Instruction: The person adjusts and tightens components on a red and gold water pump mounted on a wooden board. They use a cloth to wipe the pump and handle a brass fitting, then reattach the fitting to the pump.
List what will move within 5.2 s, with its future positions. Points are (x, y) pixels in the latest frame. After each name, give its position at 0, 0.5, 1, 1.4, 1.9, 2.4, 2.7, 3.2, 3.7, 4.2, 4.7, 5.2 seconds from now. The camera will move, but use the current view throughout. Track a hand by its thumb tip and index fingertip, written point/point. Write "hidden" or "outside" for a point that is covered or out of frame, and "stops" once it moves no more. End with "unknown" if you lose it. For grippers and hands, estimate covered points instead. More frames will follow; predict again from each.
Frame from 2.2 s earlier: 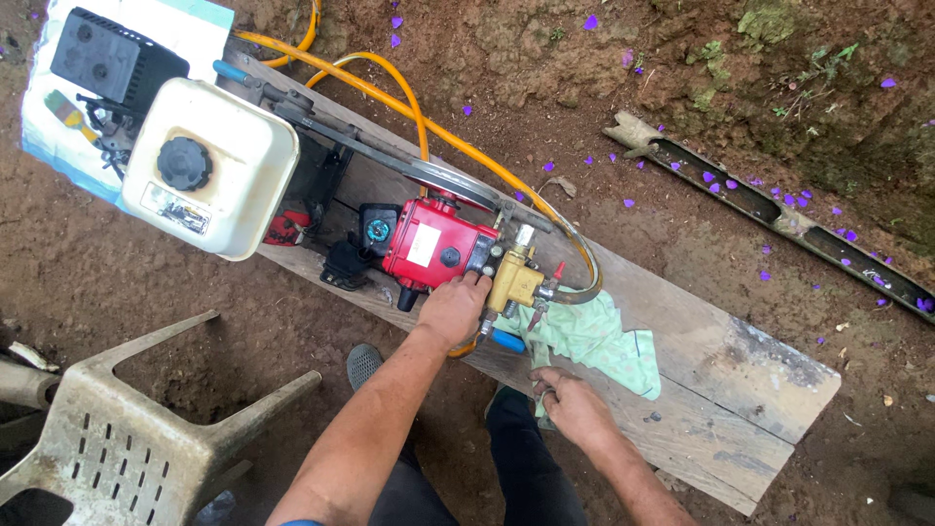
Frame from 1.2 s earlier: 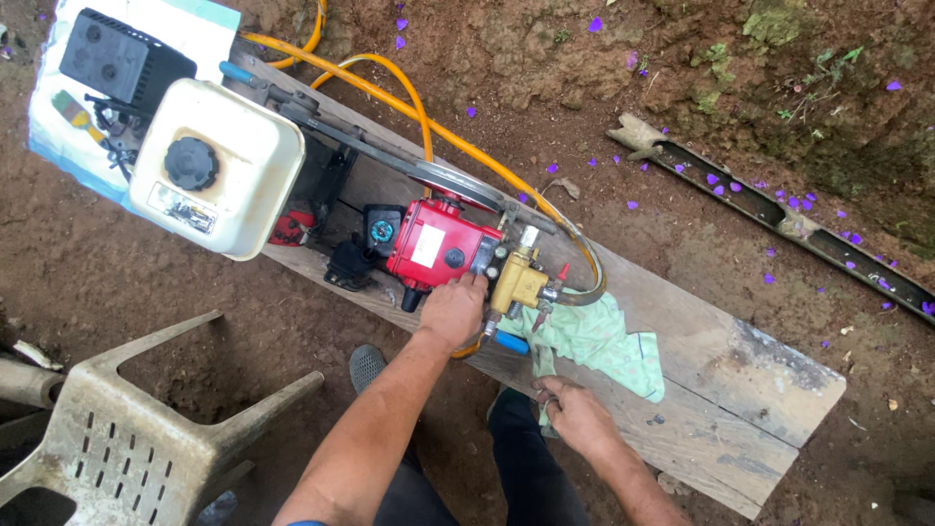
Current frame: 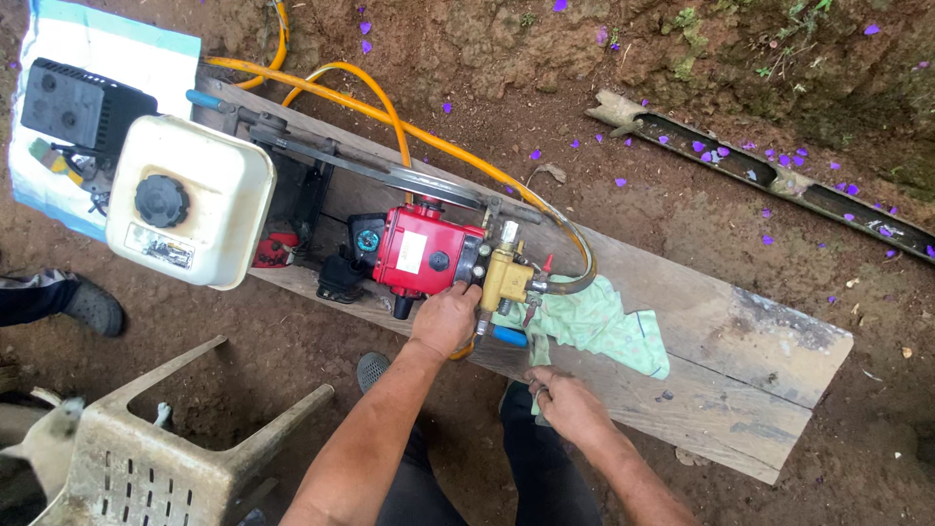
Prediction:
small pale green rag: (539, 396) (535, 399) (486, 412) (440, 423) (390, 431) (329, 419) (314, 421) (316, 428) (350, 395) (390, 360) (385, 361) (389, 375)
small round brass cap fitting: hidden hidden (470, 358) (448, 368) (392, 377) (374, 379) (394, 374) (381, 417) (439, 378) (433, 306) hidden hidden
left hand: (468, 308)/(472, 299) (462, 319)/(460, 307) (461, 380)/(461, 364) (409, 398)/(401, 355) (389, 445)/(379, 360) (321, 436)/(336, 395) (302, 441)/(316, 406) (304, 448)/(318, 420) (342, 411)/(351, 389) (382, 363)/(399, 349) (372, 371)/(386, 353) (377, 386)/(391, 368)
right hand: (542, 392)/(530, 376) (532, 385)/(520, 367) (480, 374)/(471, 345) (447, 384)/(443, 354) (386, 392)/(390, 365) (369, 391)/(378, 374) (390, 387)/(398, 370) (384, 430)/(382, 394) (434, 390)/(444, 363) (442, 309)/(441, 305) (456, 303)/(460, 304) (459, 302)/(460, 293)

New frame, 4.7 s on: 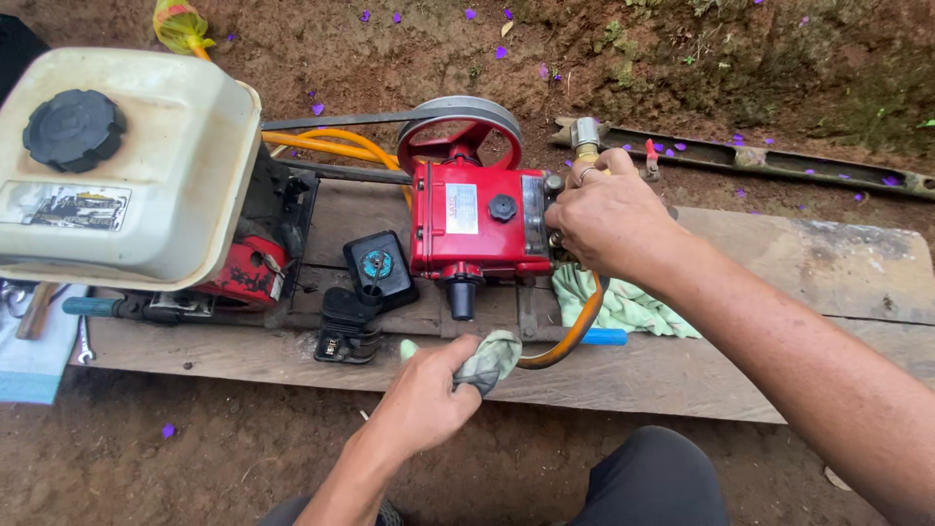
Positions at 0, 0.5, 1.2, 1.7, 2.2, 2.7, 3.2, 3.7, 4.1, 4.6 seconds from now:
small pale green rag: (484, 365) (497, 386) (505, 387) (507, 381) (507, 379) (509, 378) (512, 377) (520, 376) stops
left hand: (468, 388)/(480, 356) (484, 411)/(495, 376) (489, 417)/(497, 386) (486, 407)/(500, 371) (486, 405)/(499, 368) (485, 403)/(500, 366) (488, 405)/(502, 368) (494, 404)/(508, 369) stops
right hand: (571, 238)/(576, 237) (569, 244)/(567, 232) (572, 233)/(565, 223) (572, 229)/(560, 223) (567, 245)/(568, 223) stops

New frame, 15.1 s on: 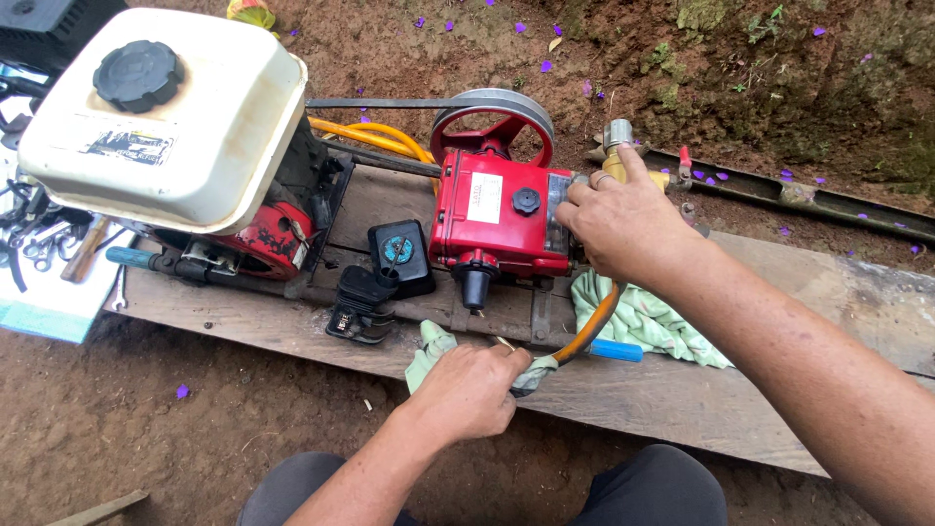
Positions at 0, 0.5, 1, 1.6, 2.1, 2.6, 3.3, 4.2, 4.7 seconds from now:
right hand: (592, 235)/(577, 217) (581, 250)/(586, 223) (590, 243)/(578, 221) (584, 252)/(580, 217) (589, 249)/(578, 225) (579, 252)/(583, 223) (583, 250)/(580, 225) (582, 246)/(582, 221) (581, 242)/(584, 224)

